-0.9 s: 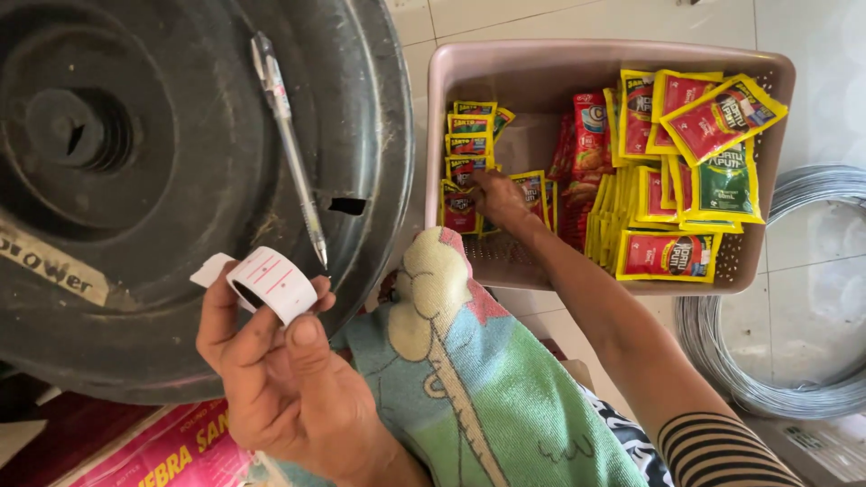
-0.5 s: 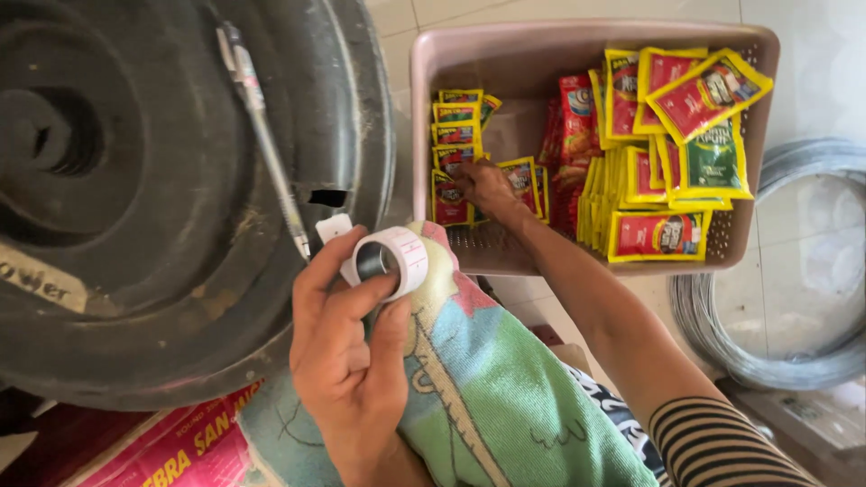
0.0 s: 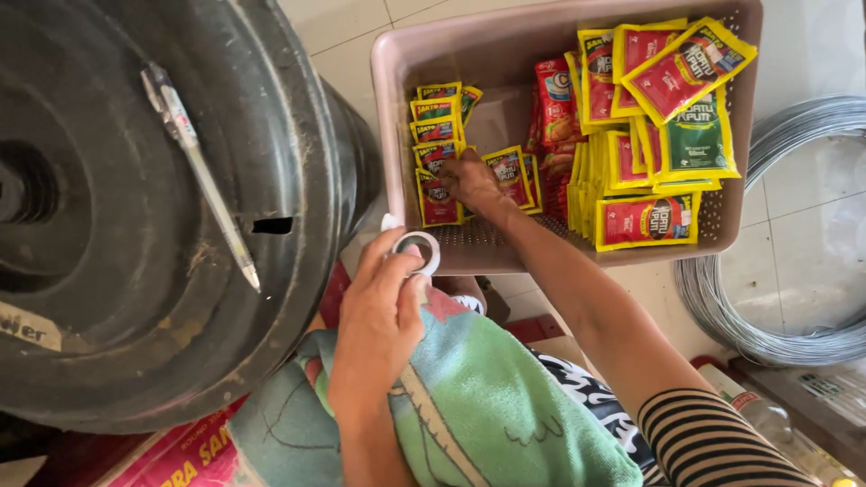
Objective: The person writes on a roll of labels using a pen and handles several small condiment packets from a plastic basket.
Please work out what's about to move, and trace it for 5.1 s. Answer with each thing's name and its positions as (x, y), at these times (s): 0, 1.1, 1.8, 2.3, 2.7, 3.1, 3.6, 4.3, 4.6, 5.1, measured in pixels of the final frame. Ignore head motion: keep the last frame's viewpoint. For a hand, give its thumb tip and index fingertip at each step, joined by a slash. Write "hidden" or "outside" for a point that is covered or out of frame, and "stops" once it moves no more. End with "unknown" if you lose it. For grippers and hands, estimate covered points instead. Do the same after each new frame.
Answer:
roll of white price labels: (415, 253) (431, 213) (127, 465) outside outside outside outside outside outside outside
red and yellow Datu Puti packet: (438, 198) (450, 189) (249, 267) (61, 332) (37, 311) stops
left hand: (415, 278)/(414, 257) (425, 225)/(424, 214) outside/(135, 484) outside outside outside outside outside outside outside
right hand: (446, 181)/(442, 171) (471, 152)/(470, 149) (167, 267)/(147, 232) outside outside outside outside outside outside outside

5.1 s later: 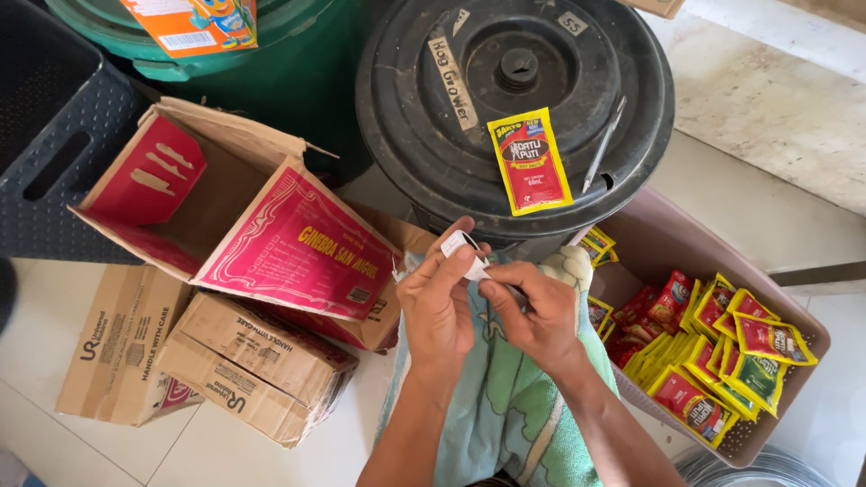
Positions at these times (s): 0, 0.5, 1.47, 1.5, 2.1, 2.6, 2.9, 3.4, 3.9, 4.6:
roll of white price labels: (461, 250) (406, 237) (489, 217) (489, 219) (501, 215) (512, 207) (442, 226) (526, 138) (566, 146) (579, 161)
clear ballpoint pen: (604, 145) (604, 145) (604, 145) (604, 145) (604, 145) (604, 145) (604, 145) (604, 145) (701, 115) (732, 215)
small strip of white label paper: hidden (507, 263) (312, 144) (325, 157) (377, 210) (392, 257) (370, 306) stops
left hand: (460, 255)/(471, 250) (405, 237)/(409, 221) (495, 219)/(492, 203) (495, 221)/(494, 205) (511, 225)/(513, 241) (520, 214)/(526, 227) (418, 235)/(427, 218) (534, 156)/(541, 154) (572, 171)/(581, 152) (588, 190)/(593, 173)
right hand: (486, 286)/(491, 276) (499, 281)/(497, 272) (254, 197)/(233, 188) (261, 200)/(238, 189) (263, 241)/(249, 233) (329, 262)/(303, 240) (379, 282)/(374, 269) (602, 147)/(621, 153) (704, 112)/(688, 121) (650, 172)/(669, 161)

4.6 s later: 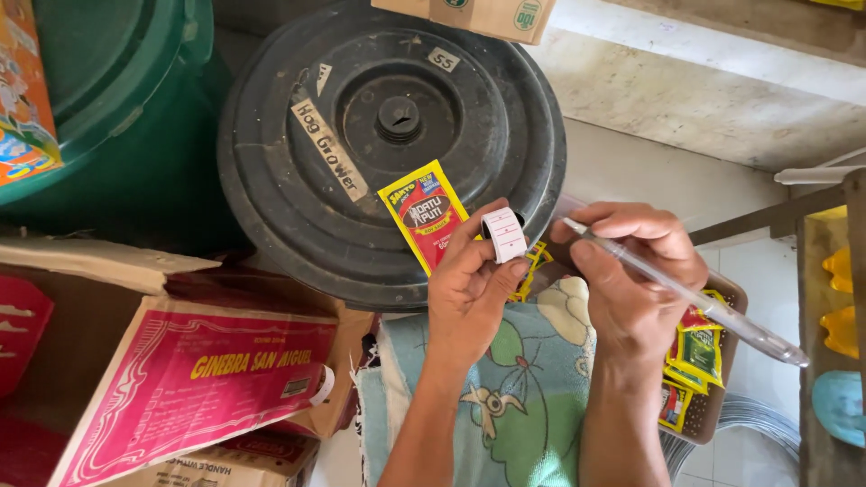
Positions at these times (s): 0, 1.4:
roll of white price labels: (503, 234) (483, 225)
clear ballpoint pen: (683, 291) (628, 337)
left hand: (521, 265)/(521, 245) (488, 254)/(496, 232)
right hand: (584, 247)/(601, 236) (520, 269)/(542, 261)

